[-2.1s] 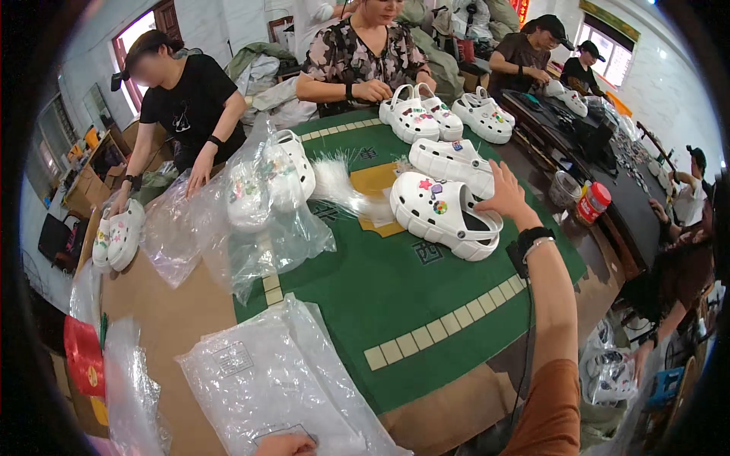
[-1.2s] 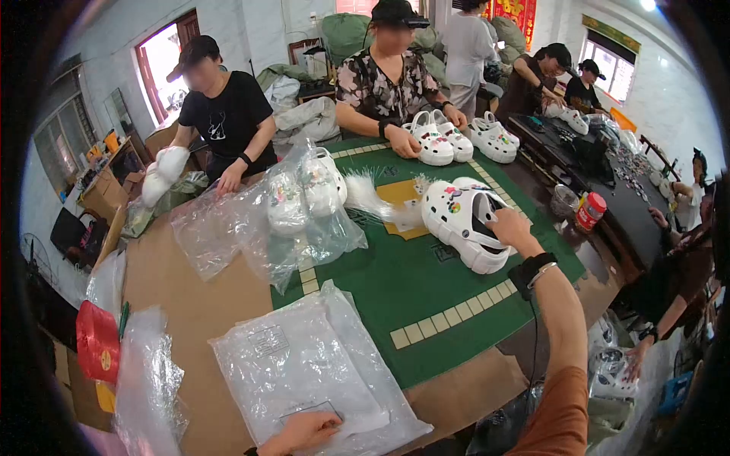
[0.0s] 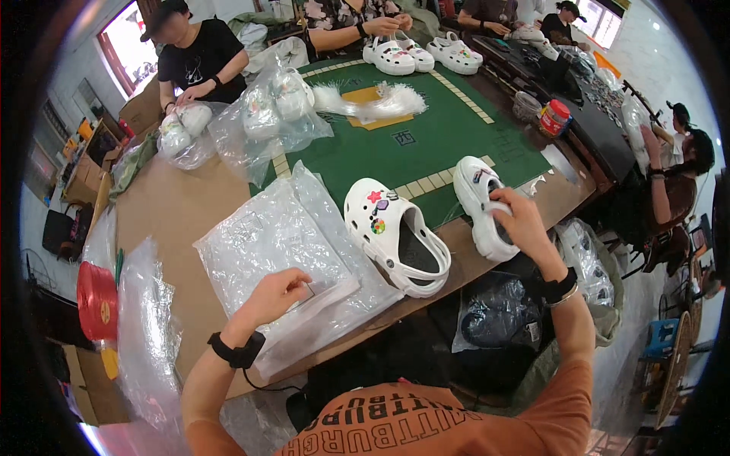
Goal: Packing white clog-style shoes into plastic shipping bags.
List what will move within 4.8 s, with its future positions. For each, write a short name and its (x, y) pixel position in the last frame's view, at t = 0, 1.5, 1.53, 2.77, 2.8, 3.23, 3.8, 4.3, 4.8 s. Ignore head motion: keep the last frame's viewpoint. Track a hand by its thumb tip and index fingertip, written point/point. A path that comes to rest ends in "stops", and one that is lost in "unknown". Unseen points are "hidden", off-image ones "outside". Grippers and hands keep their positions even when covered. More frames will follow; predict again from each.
white clog with pink star charm: (395, 235) (369, 227) (371, 226) (215, 277) (215, 277) (217, 276) (224, 274) (226, 282) (221, 288)
white clog with blue charms: (484, 207) (438, 228) (439, 228) (266, 306) (265, 306) (267, 302) (275, 299) (277, 302) (274, 306)
left hand: (307, 293)/(310, 284) (424, 220)/(407, 210) (418, 218)/(404, 211) (236, 308)/(230, 295) (237, 306)/(231, 290) (238, 310)/(230, 280) (250, 314)/(239, 279) (258, 314)/(237, 283) (246, 314)/(234, 294)
right hand: (495, 213)/(494, 198) (471, 251)/(466, 239) (469, 252)/(465, 239) (553, 257)/(561, 249) (574, 269)/(581, 265) (614, 184)/(622, 183) (559, 115)/(573, 107) (371, 212)/(364, 179) (348, 325)/(335, 293)

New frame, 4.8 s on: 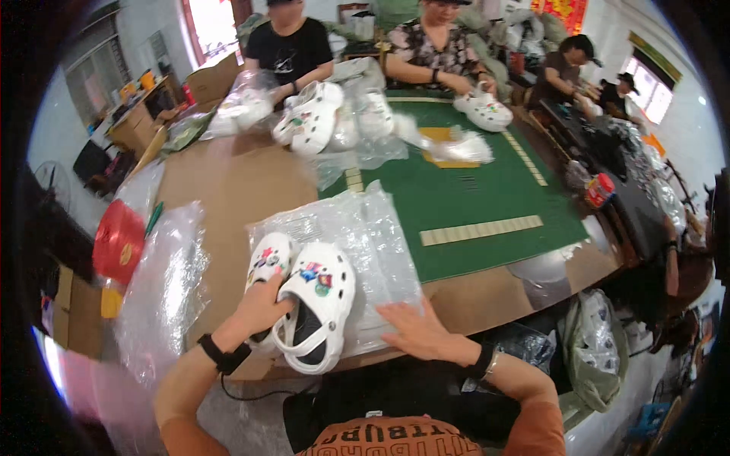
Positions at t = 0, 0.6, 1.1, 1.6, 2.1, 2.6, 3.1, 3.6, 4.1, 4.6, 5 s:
white clog with pink star charm: (267, 271) (210, 289) (215, 274) (217, 272) (217, 263) (216, 263) (213, 269) (209, 274) (213, 286) stops
white clog with blue charms: (316, 303) (257, 305) (256, 300) (258, 298) (254, 295) (253, 295) (252, 300) (247, 306) (258, 303) stops
clear plastic bag with barcode label: hidden hidden hidden hidden hidden (668, 245) (668, 245) (668, 245) (509, 179) (453, 271) (453, 226)
left hand: (289, 302)/(281, 280) (237, 299)/(228, 277) (215, 302)/(215, 304) (233, 300)/(237, 286) (243, 286)/(249, 271) (244, 284)/(250, 267) (224, 304)/(226, 284) (226, 308)/(223, 280) (206, 313)/(204, 291) (362, 292)/(371, 253) (338, 214)/(335, 206)
right hand: (385, 338)/(381, 306) (390, 329)/(381, 305) (379, 314)/(379, 306) (372, 321)/(370, 317) (367, 322)/(373, 323) (367, 327)/(363, 328) (449, 264)/(459, 242) (544, 244)/(547, 230) (529, 191)/(521, 183) (501, 274)/(483, 267) (544, 153)/(537, 148)

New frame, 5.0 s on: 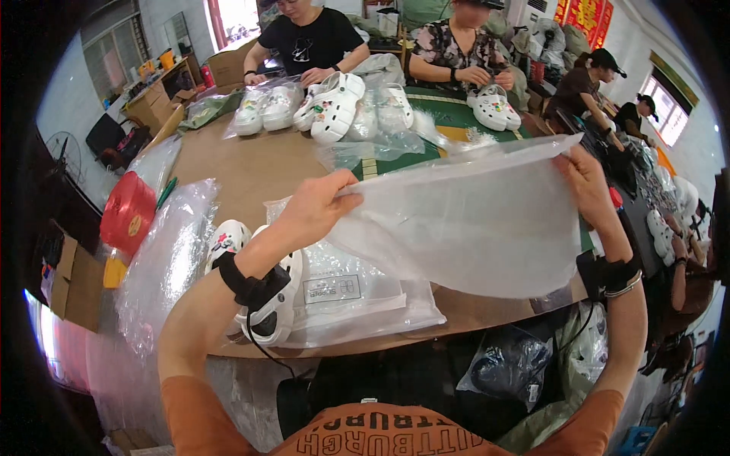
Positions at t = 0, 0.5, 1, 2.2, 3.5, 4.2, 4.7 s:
white clog with pink star charm: (226, 251) (226, 251) (226, 251) (219, 276) (206, 277) stops
clear plastic bag with barcode label: (462, 219) (417, 165) (338, 246) (336, 262) (336, 268) (344, 261) (346, 261)
left hand: (352, 201)/(349, 193) (282, 265)/(272, 254) (426, 311)/(431, 300) (243, 281)/(228, 274) (369, 239)/(359, 220) (409, 247)/(409, 220) (360, 189)/(337, 167)
right hand: (552, 158)/(545, 153) (525, 118)/(507, 106) (422, 246)/(434, 229) (389, 327)/(375, 308) (366, 346)/(347, 328) (386, 324)/(388, 294) (386, 323)/(389, 296)

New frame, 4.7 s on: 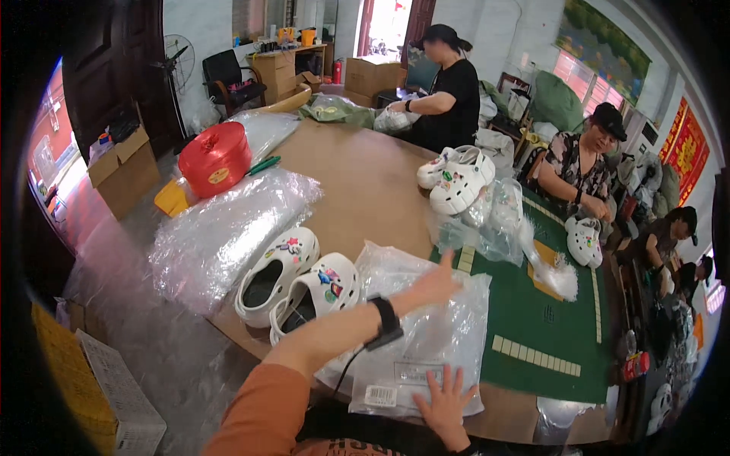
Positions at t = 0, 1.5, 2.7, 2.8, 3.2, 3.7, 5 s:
white clog with pink star charm: (276, 274) (276, 274) (271, 243) (292, 249) (338, 296) (306, 304) (360, 329)
white clog with blue charms: (318, 294) (318, 294) (292, 291) (303, 307) (344, 367) (319, 372) (372, 387)
clear plastic bag with barcode label: (424, 340) (427, 341) (424, 329) (428, 329) (438, 326) (419, 322) (437, 312)
left hand: (459, 275)/(446, 243) (375, 388)/(387, 387) (262, 275)/(269, 265) (269, 289)/(279, 277) (305, 334)/(314, 311) (284, 342)/(295, 320) (352, 356)/(363, 347)
right hand: (414, 398)/(429, 376) (434, 420)/(427, 410) (443, 383)/(437, 362) (445, 381)/(439, 358) (437, 381)/(431, 358) (424, 378)/(428, 348) (433, 377)/(436, 353)

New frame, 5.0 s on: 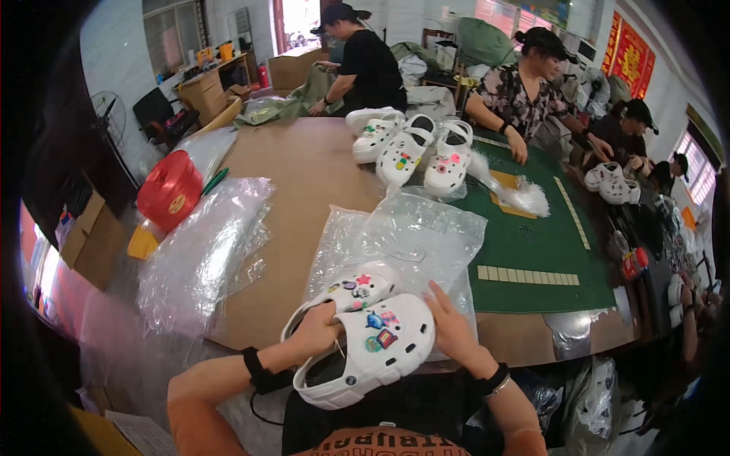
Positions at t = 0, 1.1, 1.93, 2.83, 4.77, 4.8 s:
white clog with pink star charm: (344, 296) (344, 298) (282, 273) (308, 267) (362, 286) (364, 286)
white clog with blue charms: (373, 348) (387, 340) (323, 306) (339, 305) (378, 334) (378, 335)
clear plastic bag with barcode label: (411, 256) (405, 250) (437, 253) (448, 261) stops
left hand: (346, 324)/(354, 313) (359, 326)/(354, 321) (299, 292)/(295, 287) (310, 301)/(301, 292) (343, 321)/(350, 303) (343, 322)/(349, 303)
right hand: (429, 321)/(423, 297) (436, 331)/(436, 303) (476, 315)/(471, 306) (467, 339)/(461, 324) (439, 332)/(439, 302) (438, 333)/(437, 303)

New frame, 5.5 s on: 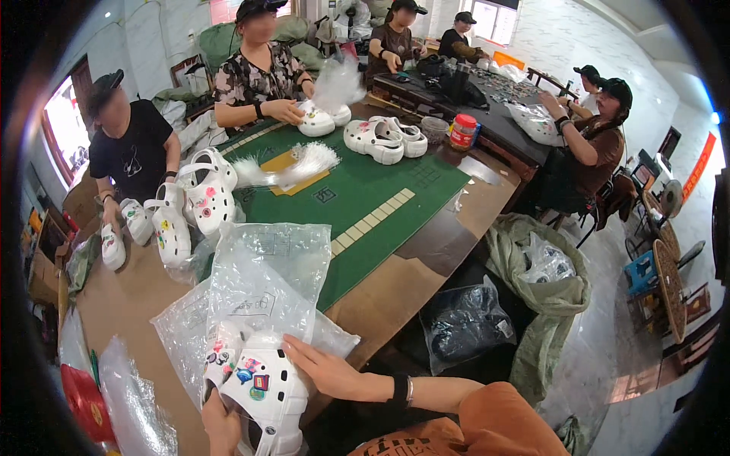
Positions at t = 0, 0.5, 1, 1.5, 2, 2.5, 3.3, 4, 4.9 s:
white clog with pink star charm: (220, 363) (222, 367) (222, 369) (223, 372) (222, 371) (225, 373) (221, 360) (225, 362) (232, 375)
white clog with blue charms: (268, 390) (272, 392) (270, 395) (275, 393) (277, 394) (280, 392) (271, 383) (279, 379) (280, 381)
left hand: (233, 407)/(226, 384) (241, 405)/(229, 392) (243, 406)/(229, 394) (247, 406)/(233, 399) (249, 405)/(235, 398) (253, 401)/(237, 397) (243, 399)/(225, 383) (253, 394)/(238, 381) (220, 391)/(208, 364)
right hand: (314, 369)/(286, 344) (315, 370)/(292, 349) (317, 375)/(293, 354) (324, 386)/(304, 360) (325, 377)/(303, 361) (323, 363)/(306, 355) (313, 365)/(301, 345) (315, 353)/(308, 340) (316, 362)/(301, 344)

